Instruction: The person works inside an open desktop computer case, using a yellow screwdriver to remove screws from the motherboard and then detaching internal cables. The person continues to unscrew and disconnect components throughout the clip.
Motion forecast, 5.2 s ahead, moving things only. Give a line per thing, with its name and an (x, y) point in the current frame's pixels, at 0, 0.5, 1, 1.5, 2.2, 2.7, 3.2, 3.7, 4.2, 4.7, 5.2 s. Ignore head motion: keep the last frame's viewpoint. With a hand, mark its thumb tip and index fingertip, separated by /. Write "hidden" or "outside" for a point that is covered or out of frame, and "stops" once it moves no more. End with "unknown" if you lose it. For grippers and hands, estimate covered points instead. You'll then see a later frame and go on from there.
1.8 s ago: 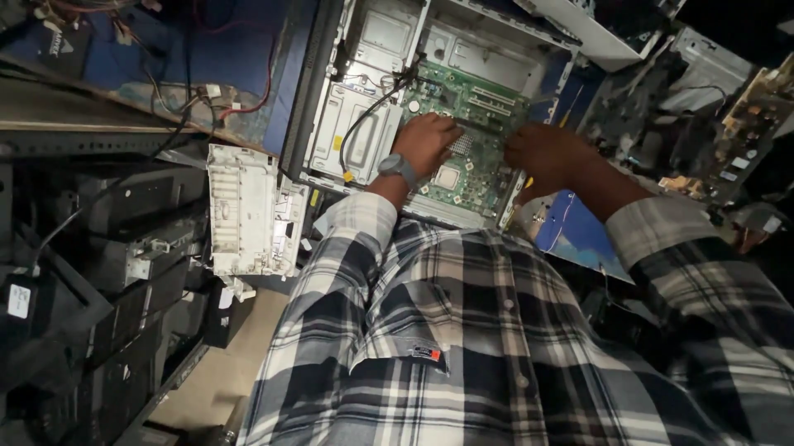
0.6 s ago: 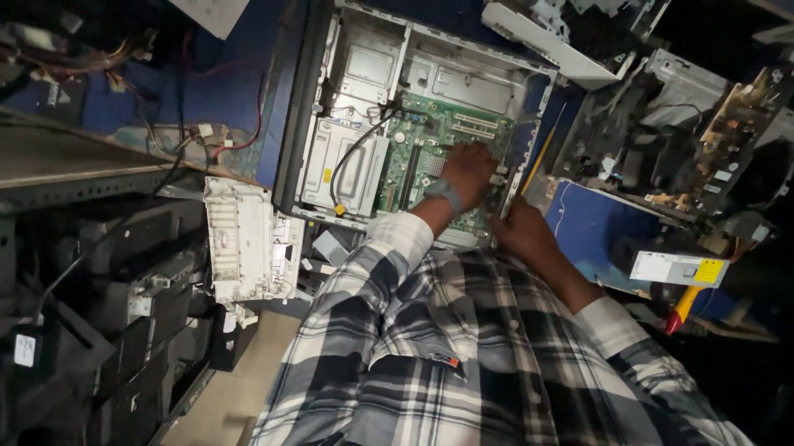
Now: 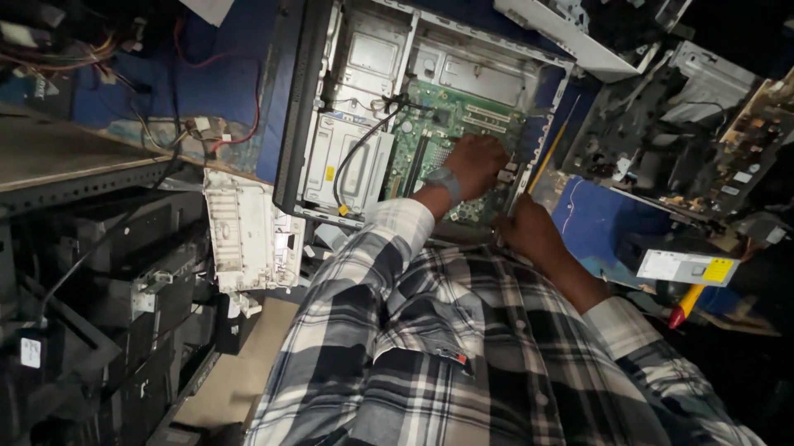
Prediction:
left hand: (494, 180)/(503, 165) (492, 172)/(501, 162) (487, 134)/(499, 110) (478, 142)/(473, 110) (487, 131)/(495, 97) (490, 135)/(482, 97) (491, 122)/(478, 97) (447, 176)/(465, 143) (439, 160)/(457, 147) (427, 167)/(447, 145) (375, 193)/(363, 155)
right hand: (498, 219)/(515, 206) (496, 218)/(517, 210) (496, 215)/(512, 205) (493, 215)/(510, 205) (494, 211)/(510, 204) (494, 212)/(508, 204) (493, 209)/(506, 202) (493, 207)/(508, 204) (495, 206)/(505, 193) (493, 206)/(508, 195) (441, 175)/(452, 139)

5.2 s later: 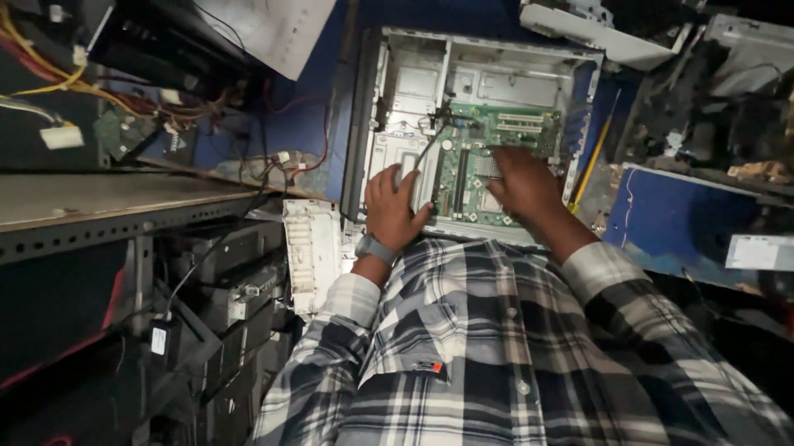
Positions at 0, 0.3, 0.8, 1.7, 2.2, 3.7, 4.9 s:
left hand: (429, 203)/(416, 168) (430, 201)/(416, 169) (430, 201)/(418, 171) (430, 201)/(415, 170) (466, 171)/(478, 149) (471, 175)/(480, 157) (487, 170)/(491, 155)
right hand: (490, 184)/(497, 150) (488, 179)/(493, 152) (486, 180)/(497, 164) (478, 182)/(487, 165) (477, 183)/(477, 157) (537, 92)/(542, 86) (570, 212)/(569, 211)

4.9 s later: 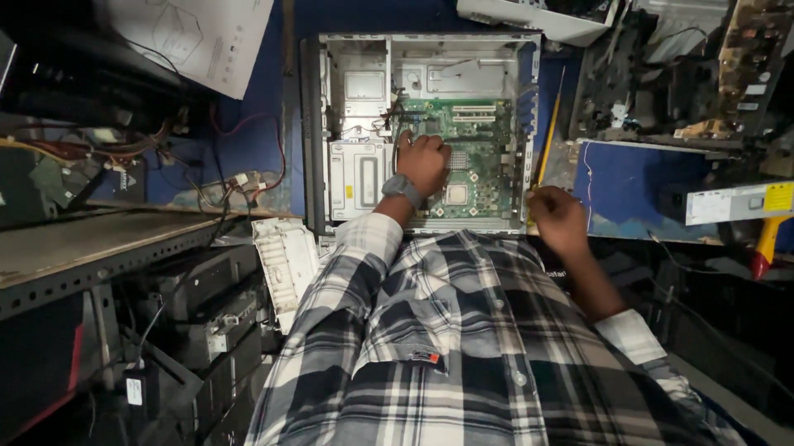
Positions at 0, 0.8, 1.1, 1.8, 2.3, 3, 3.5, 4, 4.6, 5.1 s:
left hand: (446, 168)/(447, 152) (444, 168)/(449, 155) (449, 166)/(456, 148) (448, 169)/(450, 152) (451, 169)/(453, 151) (457, 170)/(455, 150) (458, 169)/(458, 151) (455, 164)/(458, 149) (460, 168)/(460, 148) (462, 167)/(464, 147)
right hand: (531, 198)/(531, 197) (524, 202)/(526, 200) (526, 200)/(528, 203) (526, 200)/(528, 203) (497, 209)/(500, 204) (484, 189)/(486, 188) (515, 165)/(516, 149) (516, 164)/(522, 149) (519, 159)/(520, 149) (519, 155)/(520, 142)

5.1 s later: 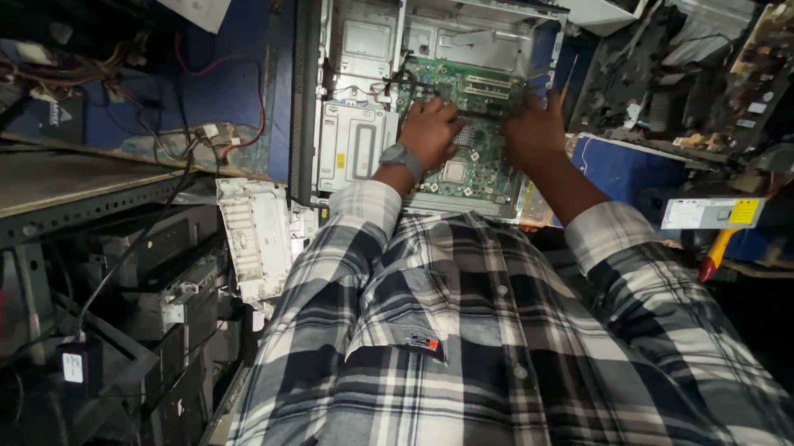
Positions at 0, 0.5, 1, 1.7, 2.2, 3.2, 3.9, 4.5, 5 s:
green motherboard: (463, 130) (463, 131) (461, 131) (462, 132) (460, 133) (455, 134) (435, 128) stops
left hand: (456, 148)/(461, 127) (453, 148)/(457, 125) (452, 147)/(458, 123) (453, 146)/(460, 125) (444, 180)/(457, 161) (485, 185)/(487, 174) (472, 179)/(472, 170) (461, 169)/(464, 162) (458, 169)/(460, 164)
right hand: (513, 143)/(516, 129) (510, 149)/(507, 123) (491, 209)/(507, 204) (497, 199)/(527, 190) (497, 206)/(501, 193) (499, 202)/(499, 188) (466, 219)/(472, 217) (454, 217)/(467, 190) (453, 214)/(460, 200)

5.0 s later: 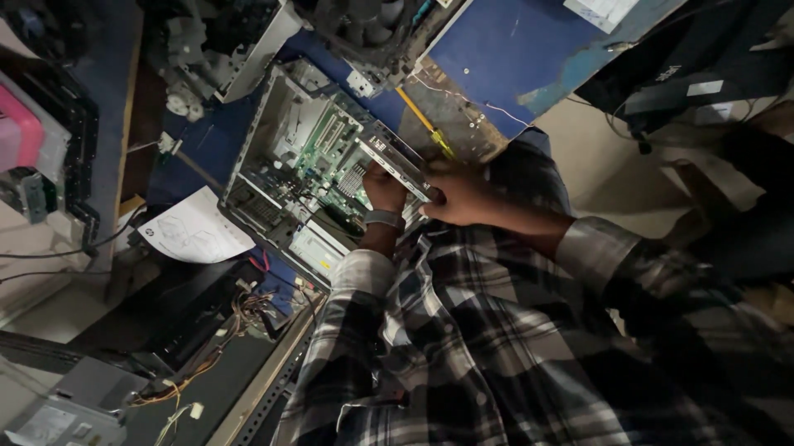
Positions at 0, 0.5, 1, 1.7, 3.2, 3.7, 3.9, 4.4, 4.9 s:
long yellow screwdriver: (418, 114) (418, 114) (418, 114) (418, 114) (418, 114) (408, 80) (409, 74) (359, 145) (306, 255)
left hand: (408, 161)/(405, 156) (415, 170)/(410, 161) (401, 169)/(398, 159) (400, 175)/(398, 160) (369, 185)/(340, 170) (374, 233)/(363, 222) (369, 225)/(358, 217) (373, 223)/(361, 198) (331, 229)/(337, 211)
right hand: (424, 212)/(427, 188) (426, 212)/(423, 183) (421, 214)/(418, 182) (421, 213)/(419, 168) (462, 135)/(495, 131) (454, 120)/(477, 90) (452, 115)/(485, 88) (467, 174)/(461, 150) (495, 112)/(497, 102)

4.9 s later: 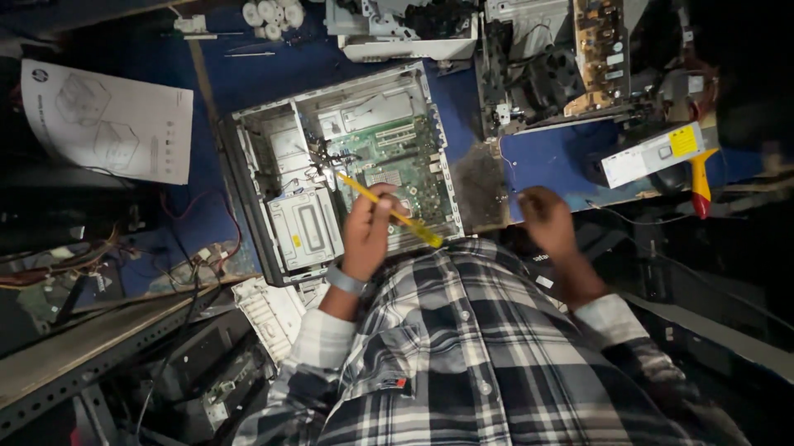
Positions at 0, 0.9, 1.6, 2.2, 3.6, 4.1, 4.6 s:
long yellow screwdriver: (378, 202) (452, 227) (455, 233) (423, 201) (423, 203) (422, 209) (416, 215)
small metal screw: hidden hidden hidden hidden (328, 198) (334, 178) (326, 183)
left hand: (385, 201)/(395, 192) (434, 239)/(447, 206) (457, 246)/(467, 227) (425, 238)/(423, 223) (329, 205)/(322, 192) (318, 187)/(318, 175) (325, 189)/(327, 174)
right hand: (519, 202)/(519, 197) (515, 158)/(516, 155) (481, 224)/(471, 213) (444, 224)/(435, 210) (479, 249)/(475, 239) (487, 247)/(484, 235) (481, 252)/(477, 238)

